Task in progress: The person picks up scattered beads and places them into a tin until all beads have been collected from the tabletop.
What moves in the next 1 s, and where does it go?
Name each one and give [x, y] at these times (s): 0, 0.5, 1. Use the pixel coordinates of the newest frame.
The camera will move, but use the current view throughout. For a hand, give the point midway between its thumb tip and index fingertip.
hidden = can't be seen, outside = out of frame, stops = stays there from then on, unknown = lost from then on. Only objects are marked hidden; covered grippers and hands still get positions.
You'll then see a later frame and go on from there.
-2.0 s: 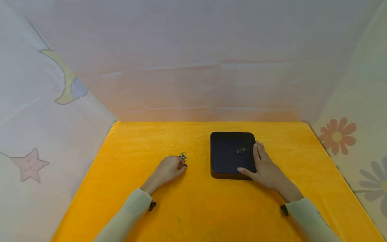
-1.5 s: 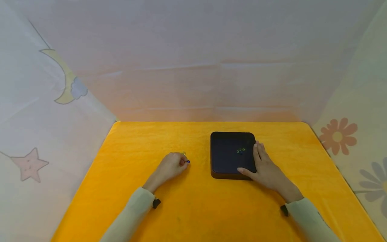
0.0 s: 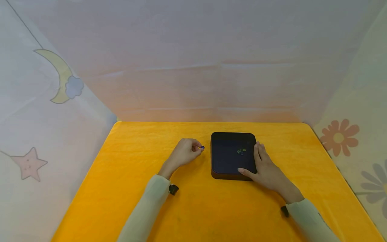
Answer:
blue glass bead: [203, 147] [208, 145] [213, 142]
left hand: [206, 150] [212, 148] [218, 145]

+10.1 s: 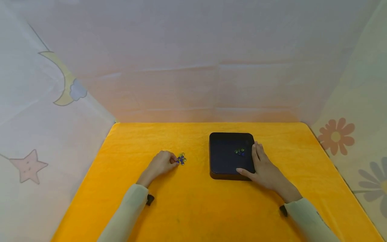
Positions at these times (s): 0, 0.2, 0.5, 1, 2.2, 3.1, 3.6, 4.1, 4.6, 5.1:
blue glass bead: [178, 161] [177, 162] [176, 162] [176, 160] [188, 150] [207, 145] [215, 141] [220, 140] [225, 139] [229, 138]
left hand: [182, 164] [182, 165] [181, 165] [181, 163] [193, 153] [212, 148] [220, 143] [225, 143] [230, 141] [234, 140]

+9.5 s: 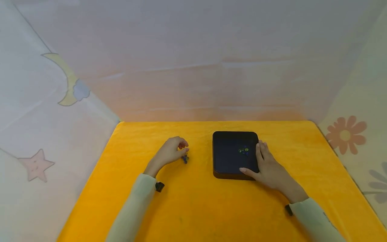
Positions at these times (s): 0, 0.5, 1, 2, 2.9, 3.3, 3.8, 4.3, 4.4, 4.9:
blue glass bead: hidden [182, 157] [182, 157] [182, 157] [181, 158] [181, 157] [181, 157] [182, 154] [183, 153] [188, 149]
left hand: [192, 150] [185, 158] [185, 160] [186, 160] [185, 160] [185, 160] [185, 159] [186, 157] [187, 157] [193, 153]

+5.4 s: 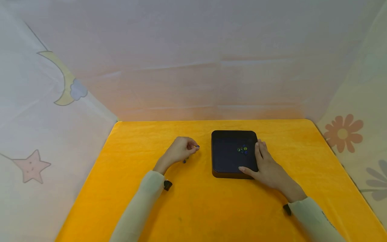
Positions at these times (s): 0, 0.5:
blue glass bead: [198, 147] [206, 143]
left hand: [202, 150] [210, 146]

